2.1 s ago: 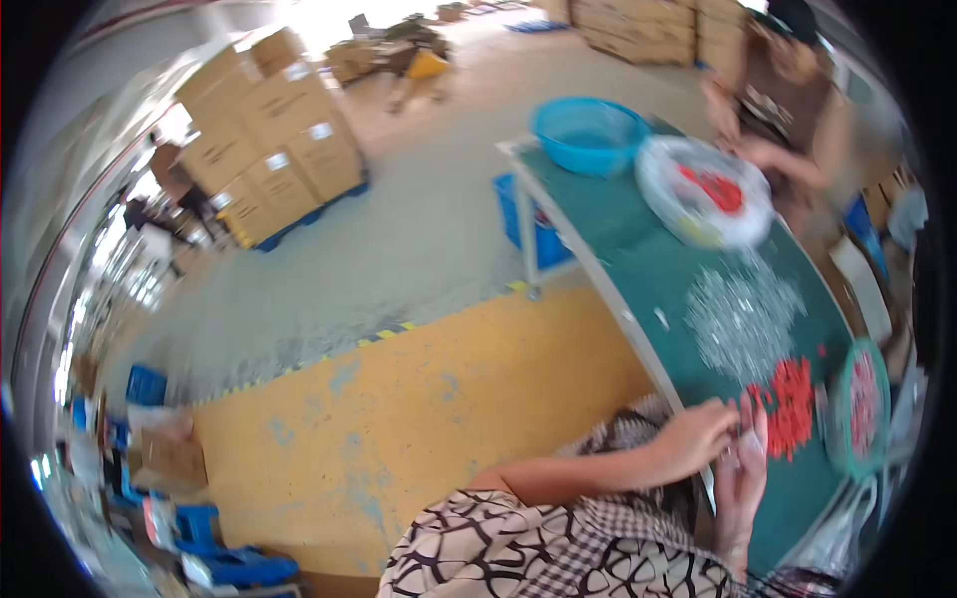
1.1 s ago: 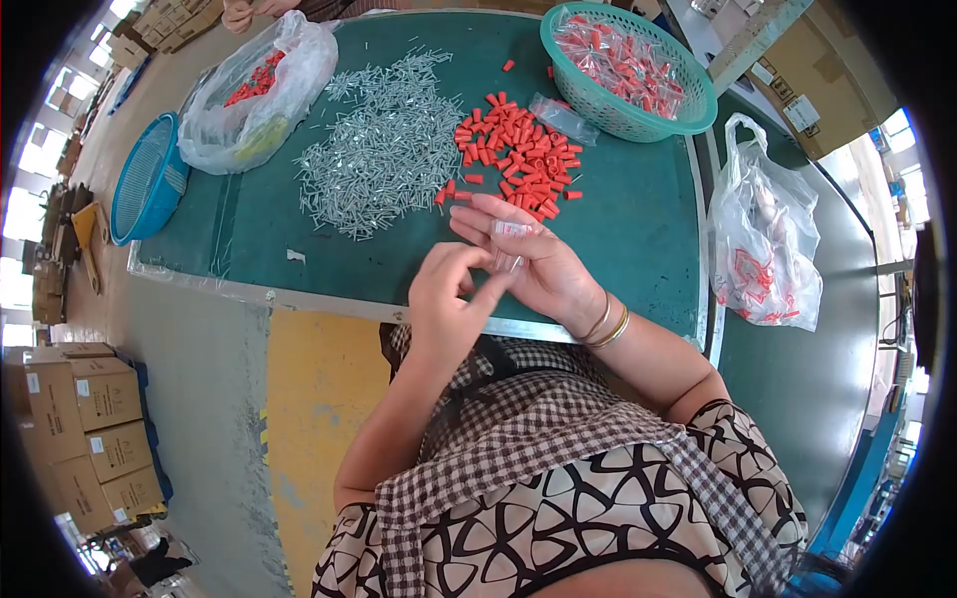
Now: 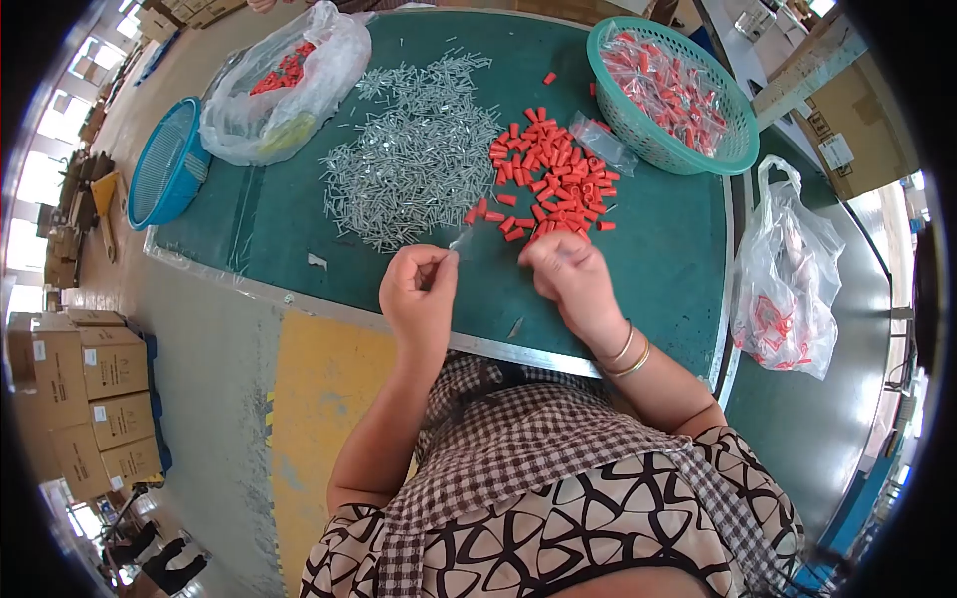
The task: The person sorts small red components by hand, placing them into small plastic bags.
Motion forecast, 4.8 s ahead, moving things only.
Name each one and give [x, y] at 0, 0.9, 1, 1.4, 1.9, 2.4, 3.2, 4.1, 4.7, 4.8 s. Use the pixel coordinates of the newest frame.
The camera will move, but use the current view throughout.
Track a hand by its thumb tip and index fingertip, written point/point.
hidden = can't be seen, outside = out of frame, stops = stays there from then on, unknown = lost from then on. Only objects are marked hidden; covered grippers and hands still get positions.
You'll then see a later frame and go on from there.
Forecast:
small clear plastic bag: [459, 242] [513, 280] [518, 295] [519, 296] [507, 297] [494, 298] [478, 275] [467, 248] stops
bundle of small clear bags: [568, 254] [569, 253] [570, 253] [570, 252] [561, 261] [546, 260] [520, 257] [512, 231] [502, 228] [499, 229]
left hand: [449, 257]/[441, 257] [492, 262]/[488, 252] [491, 265]/[488, 252] [511, 279]/[506, 272] [516, 288]/[509, 282] [488, 284]/[475, 276] [460, 273]/[455, 270] [449, 236]/[450, 236] stops
right hand: [531, 255]/[523, 259] [525, 248]/[519, 258] [534, 244]/[527, 252] [544, 238]/[539, 245] [525, 259]/[521, 248] [512, 302]/[503, 282] [487, 265]/[486, 263] [479, 230]/[485, 240] [471, 230]/[467, 232] [469, 236]/[465, 236]

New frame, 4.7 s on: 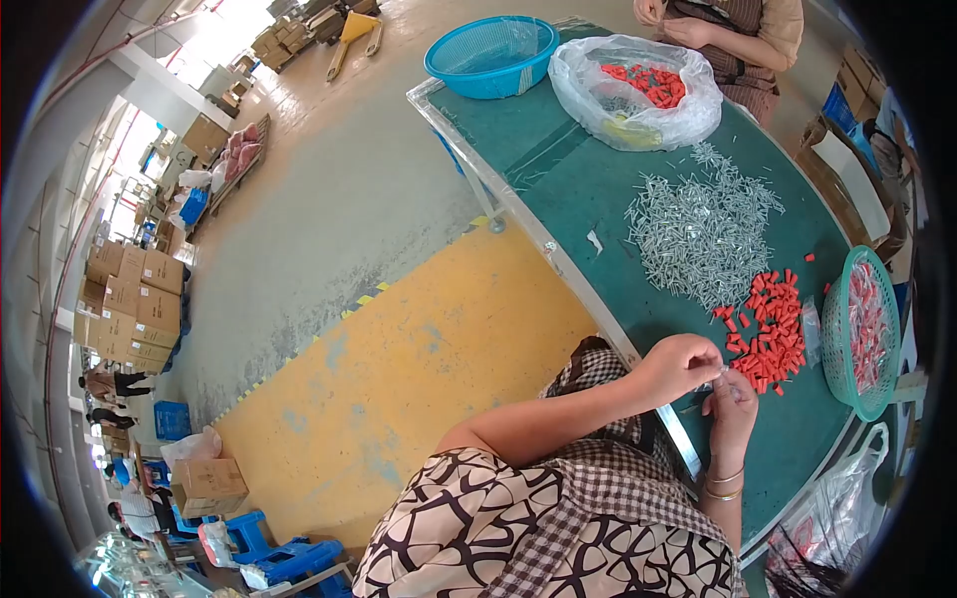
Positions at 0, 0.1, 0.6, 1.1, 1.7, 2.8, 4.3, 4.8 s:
small clear plastic bag: [709, 383] [705, 384] [696, 387] [696, 381] [717, 366] [718, 325] [722, 322] [719, 334]
bundle of small clear bags: [736, 392] [733, 391] [735, 391] [736, 388] [737, 384] hidden [745, 347] [744, 348]
left hand: [714, 369]/[710, 367] [711, 368]/[706, 365] [714, 367]/[710, 370] [710, 359]/[708, 362] [717, 364]/[712, 351] [711, 324]/[703, 317] [716, 331]/[724, 304] [712, 329]/[725, 270]
right hand: [718, 375]/[713, 371] [714, 377]/[709, 373] [714, 377]/[712, 381] [717, 373]/[708, 374] [717, 368]/[722, 369] [704, 346]/[722, 310] [729, 332]/[729, 328] [699, 352]/[722, 315]

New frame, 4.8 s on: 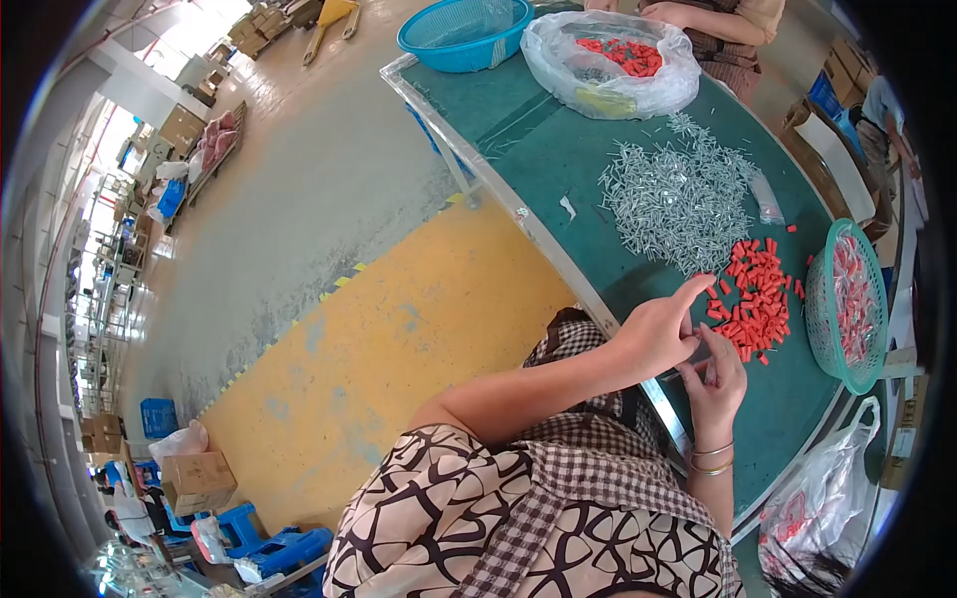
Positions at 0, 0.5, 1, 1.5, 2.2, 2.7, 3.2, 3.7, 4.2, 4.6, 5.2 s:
small clear plastic bag: [698, 347] [701, 352] [706, 344] [705, 358] [702, 340] [705, 351] [701, 330] [709, 354] [713, 351] [714, 348] [719, 359]
bundle of small clear bags: [726, 362] [724, 363] [723, 363] [713, 371] [726, 364] [730, 362] [725, 371] [718, 381] [718, 380] [726, 371] [732, 376]
left hand: [690, 342]/[706, 276] [693, 344]/[712, 282] [693, 327]/[698, 318] [698, 363]/[699, 351] [696, 341]/[695, 335] [691, 353]/[696, 342] [686, 340]/[688, 330] [699, 361]/[704, 351] [706, 368]/[712, 354] [687, 306]/[693, 299] [701, 263]/[709, 253]
right hand: [675, 366]/[702, 326] [681, 359]/[705, 327] [693, 357]/[716, 326] [695, 366]/[709, 332] [708, 355]/[704, 341] [712, 346]/[709, 347] [685, 369]/[726, 322] [695, 367]/[730, 332] [698, 365]/[730, 335] [697, 362]/[719, 335] [703, 367]/[722, 339]

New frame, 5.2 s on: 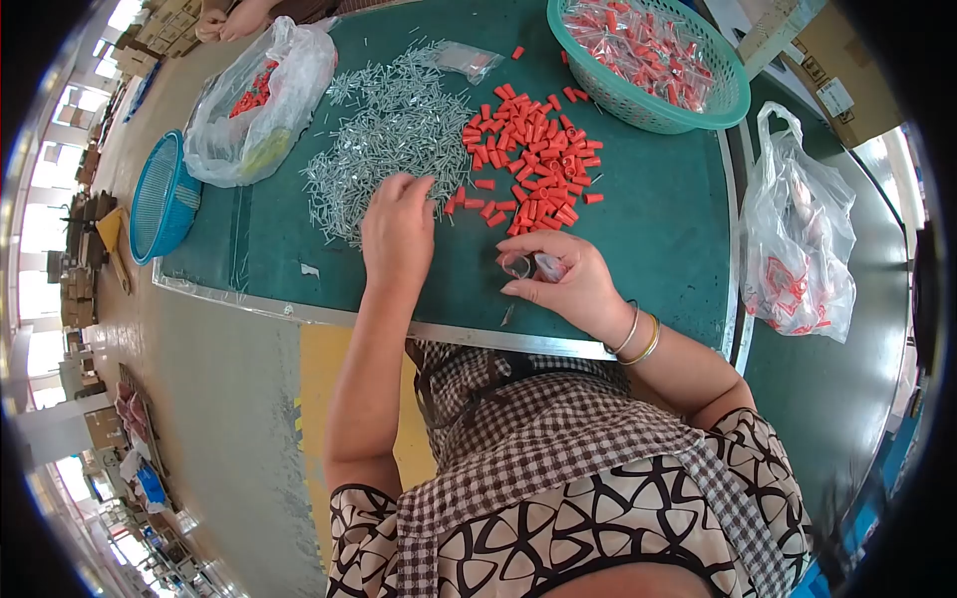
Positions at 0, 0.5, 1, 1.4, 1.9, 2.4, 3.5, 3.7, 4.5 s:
pinch of small silver screws: hidden [407, 181] [400, 197] [439, 218] [504, 257] hidden hidden hidden hidden
small red plastic cap: [449, 206] [449, 206] [449, 206] [449, 206] [449, 206] [449, 206] [463, 196] [473, 209] [521, 270]
left hand: [427, 200]/[425, 184] [414, 182]/[409, 175] [403, 199]/[403, 195] [420, 203]/[429, 194] [490, 254]/[498, 246] [514, 262]/[521, 250] [457, 204]/[455, 185] [463, 227]/[468, 208] [471, 203]/[469, 184]

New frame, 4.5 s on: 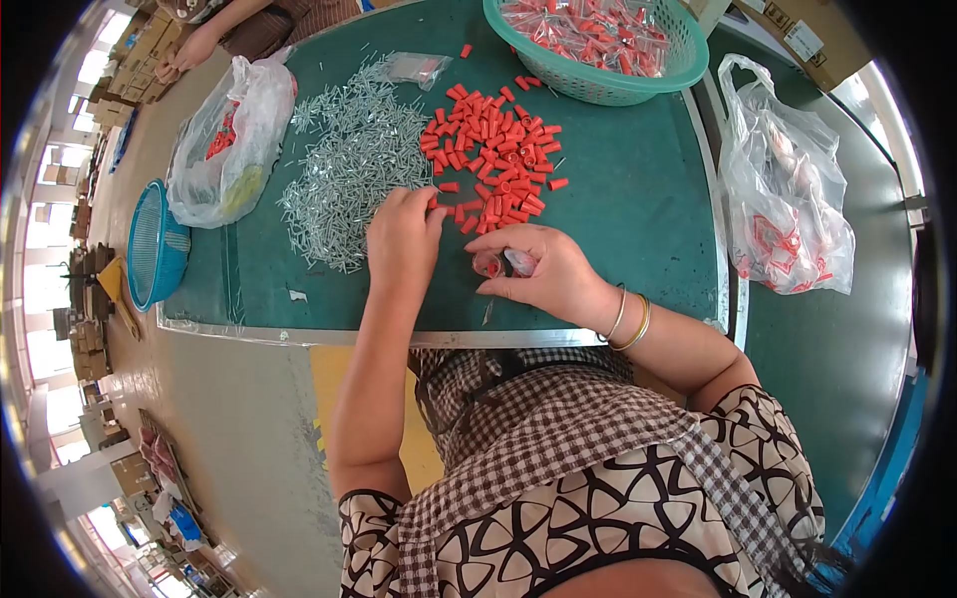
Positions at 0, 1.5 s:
small clear plastic bag: [489, 265] [463, 262]
left hand: [435, 209]/[430, 190] [454, 272]/[454, 268]
right hand: [487, 293]/[472, 251] [485, 282]/[476, 228]

